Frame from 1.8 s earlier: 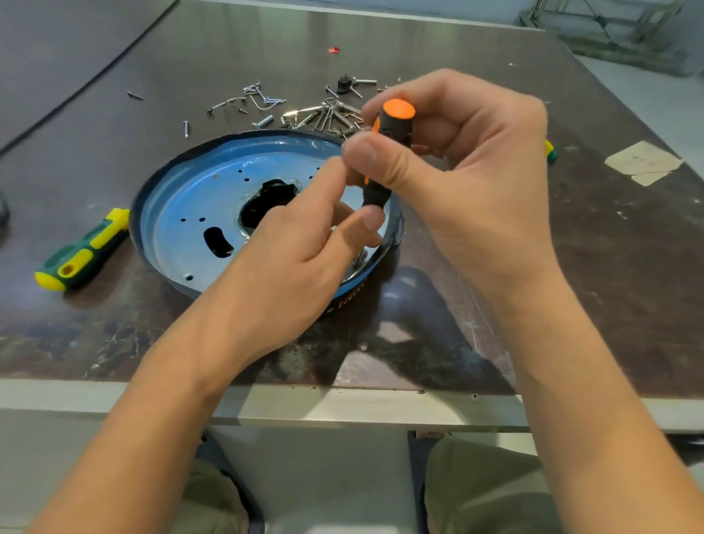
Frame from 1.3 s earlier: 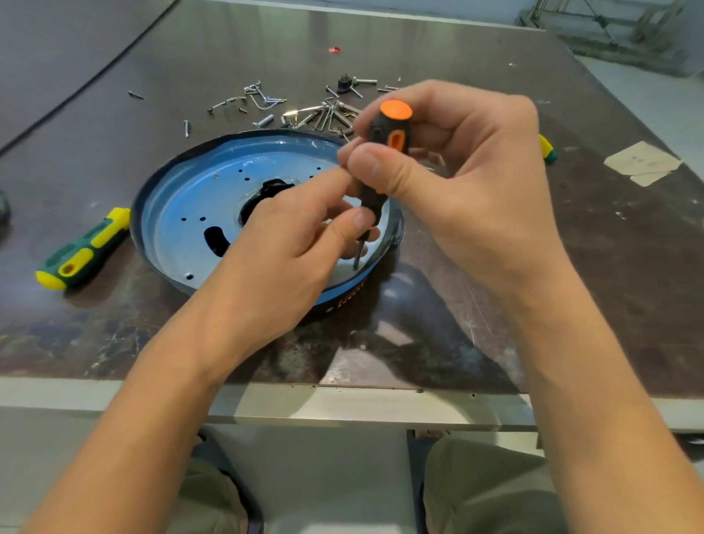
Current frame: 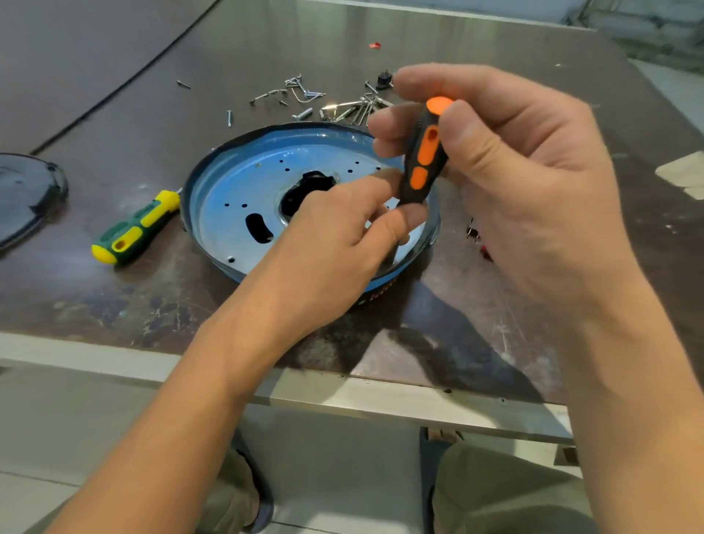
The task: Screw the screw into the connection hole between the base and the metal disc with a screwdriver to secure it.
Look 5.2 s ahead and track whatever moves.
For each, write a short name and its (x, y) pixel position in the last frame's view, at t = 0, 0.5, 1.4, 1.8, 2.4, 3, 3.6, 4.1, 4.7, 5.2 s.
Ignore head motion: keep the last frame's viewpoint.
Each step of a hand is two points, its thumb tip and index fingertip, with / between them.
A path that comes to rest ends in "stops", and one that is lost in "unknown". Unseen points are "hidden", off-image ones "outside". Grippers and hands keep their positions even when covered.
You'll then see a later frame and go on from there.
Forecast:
left hand: (416, 202)/(418, 212) (416, 204)/(422, 209) (416, 191)/(407, 225) (415, 197)/(422, 202) (419, 201)/(421, 207) (423, 202)/(426, 214) (420, 205)/(434, 185) (430, 205)/(426, 204) (419, 204)/(422, 210) (420, 208)/(420, 212)
right hand: (439, 123)/(410, 98) (450, 115)/(421, 96) (416, 129)/(426, 108) (443, 122)/(418, 88) (425, 128)/(417, 97) (402, 130)/(412, 110) (415, 130)/(425, 109) (415, 124)/(411, 119) (418, 128)/(443, 126) (463, 113)/(405, 102)

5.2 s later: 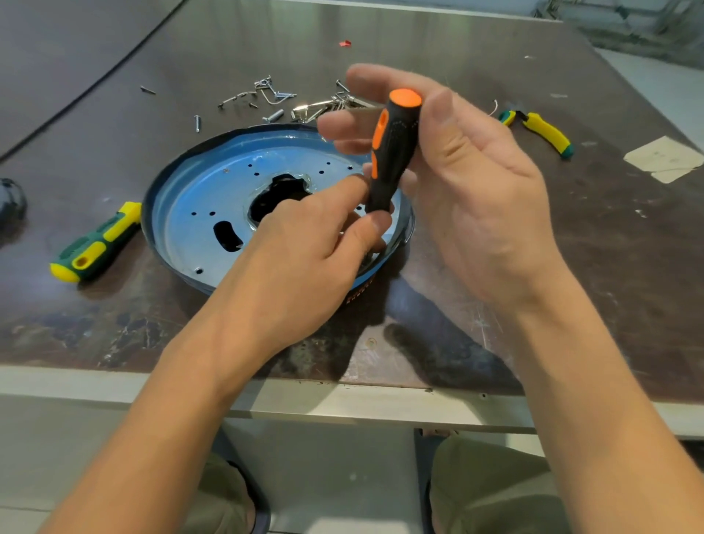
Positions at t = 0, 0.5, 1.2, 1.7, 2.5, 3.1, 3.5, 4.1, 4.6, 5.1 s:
orange and black screwdriver: (387, 171) (391, 170) (402, 173) (396, 169) (385, 170) (379, 170) (389, 180) (386, 176) (381, 171) (380, 170)
left hand: (385, 208)/(388, 211) (387, 199)/(400, 183) (395, 201)/(400, 189) (391, 196)/(404, 181) (393, 193)/(413, 187) (390, 199)/(402, 188) (404, 208)/(416, 198) (398, 199)/(404, 185) (385, 201)/(394, 202) (380, 199)/(396, 196)
right hand: (420, 109)/(362, 100) (348, 128)/(395, 118) (371, 130)/(406, 125) (368, 135)/(384, 113) (356, 140)/(371, 114) (396, 135)/(355, 109) (409, 125)/(360, 112) (387, 123)/(371, 104) (409, 114)/(365, 90) (393, 121)/(380, 94)

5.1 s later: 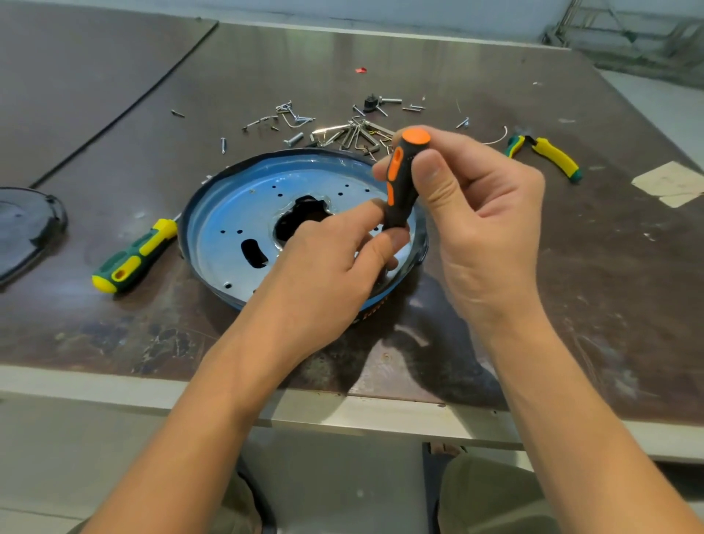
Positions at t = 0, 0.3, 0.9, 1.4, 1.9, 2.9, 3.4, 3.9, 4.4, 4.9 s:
orange and black screwdriver: (400, 198) (421, 194) (568, 203) (598, 212) (582, 216) (484, 224) hidden hidden hidden (444, 220)
blue metal disc with black base: (301, 232) (301, 232) (304, 235) (307, 224) (321, 201) (200, 94) (108, 120) (105, 128) (57, 112) (257, 177)
left hand: (399, 225)/(413, 221) (408, 230)/(406, 242) (333, 341)/(353, 261) (341, 331)/(369, 265) (312, 278)/(339, 230) (188, 147)/(185, 128) (159, 181)/(153, 152) (164, 188)/(157, 158) (132, 188)/(125, 145) (310, 232)/(308, 214)
right hand: (414, 157)/(402, 133) (451, 139)/(430, 125) (551, 145)/(545, 139) (569, 219)/(563, 202) (559, 220)/(549, 207) (467, 226)/(458, 218) (301, 192)/(301, 187) (284, 183)/(286, 192) (384, 210)/(386, 212) (416, 208)/(409, 207)

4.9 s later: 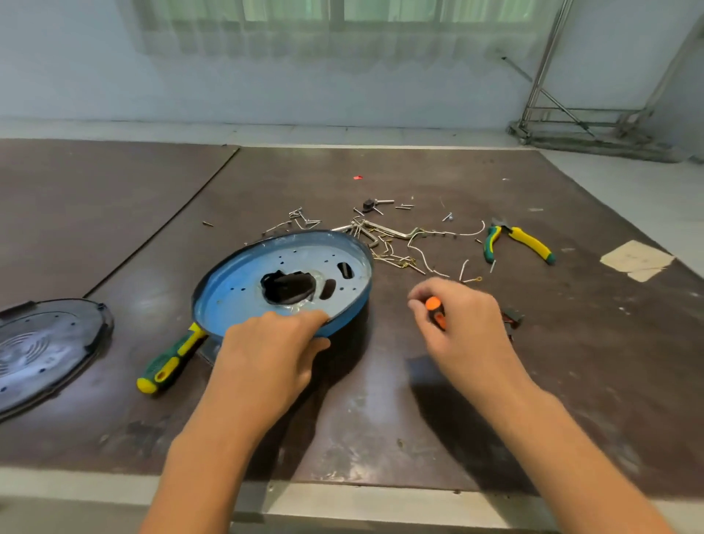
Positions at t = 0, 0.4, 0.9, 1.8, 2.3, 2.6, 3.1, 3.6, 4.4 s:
orange and black screwdriver: (438, 315) (464, 339) (479, 378) (438, 340) (421, 352) (416, 352) (426, 342) (436, 341) (430, 354)
blue metal disc with black base: (284, 288) (299, 300) (303, 298) (334, 272) (304, 270) (307, 272) (327, 272) (360, 265) (370, 258)
short silver fastener: hidden hidden (439, 318) (385, 289) (362, 304) (356, 305) (375, 290) hidden hidden
left hand: (327, 332)/(325, 315) (341, 375)/(338, 342) (345, 358)/(327, 345) (317, 279)/(317, 268) (264, 264)/(269, 260) (259, 262)/(266, 257) (288, 266)/(310, 258) (356, 294)/(353, 295) (368, 295)/(369, 275)
right hand: (414, 306)/(408, 305) (430, 329)/(425, 331) (440, 321)/(435, 321) (392, 292)/(387, 289) (374, 315)/(365, 299) (363, 314)/(359, 300) (377, 299)/(376, 287) (404, 282)/(402, 281) (416, 283)/(400, 288)

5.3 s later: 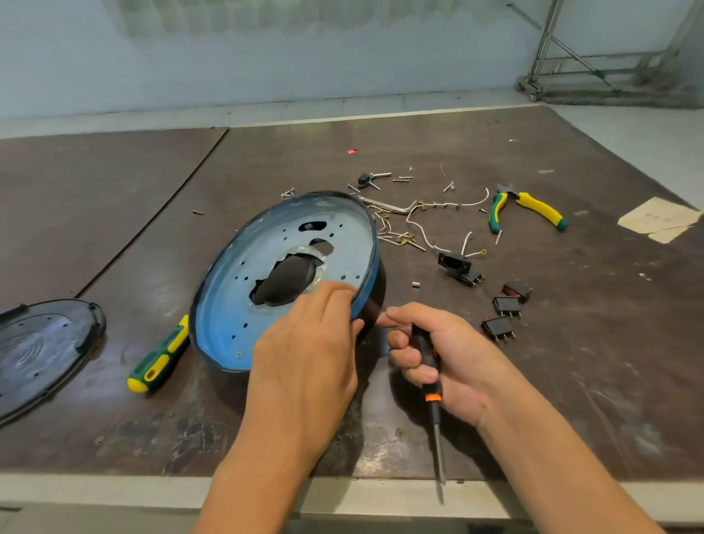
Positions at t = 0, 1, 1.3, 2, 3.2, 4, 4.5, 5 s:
orange and black screwdriver: (429, 380) (502, 346) (525, 331) hidden (436, 295) (416, 307) (413, 309) (412, 316)
blue metal disc with black base: (288, 281) (292, 301) (288, 300) (284, 300) (294, 315) stops
long silver screw: (498, 237) (498, 237) (498, 237) hidden (383, 304) (371, 337) stops
left hand: (359, 326)/(355, 303) (368, 340)/(362, 325) (369, 359)/(366, 301) (377, 364)/(368, 338) (376, 391)/(373, 371) (375, 385)/(371, 368) (375, 380)/(369, 363) (374, 374)/(372, 350)
right hand: (381, 319)/(377, 326) (472, 280)/(445, 271) (503, 277)/(496, 266) (482, 231)/(504, 228) (388, 294)/(383, 279) (371, 319)/(373, 316) (369, 319)/(371, 317) (366, 314)/(375, 334)

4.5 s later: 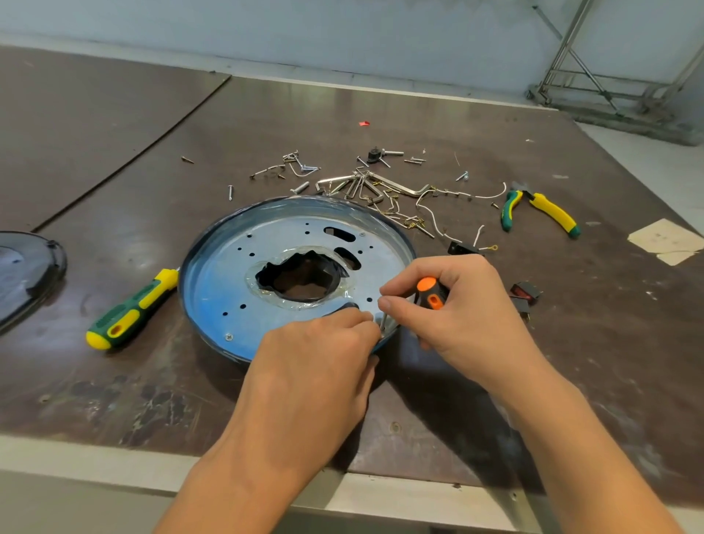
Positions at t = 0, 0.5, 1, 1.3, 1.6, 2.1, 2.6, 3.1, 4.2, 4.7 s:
orange and black screwdriver: (431, 295) (431, 302) (439, 303) (431, 311) (433, 319) (430, 325) (436, 321) (434, 317) (440, 318) (428, 318)
left hand: (376, 367)/(372, 348) (377, 360)/(377, 334) (372, 369)/(378, 327) (379, 358)/(383, 323) (378, 361)/(376, 332) (379, 357)/(374, 331) (380, 353)/(371, 334) (393, 342)/(386, 323) (383, 351)/(374, 343) (387, 342)/(370, 339)
right hand: (379, 300)/(382, 298) (379, 293)/(385, 316) (389, 288)/(385, 305) (384, 300)/(376, 310) (395, 310)/(375, 321) (407, 333)/(370, 328) (404, 332)/(380, 326) (396, 332)/(379, 323) (401, 335)/(388, 318) (392, 334)/(380, 321)

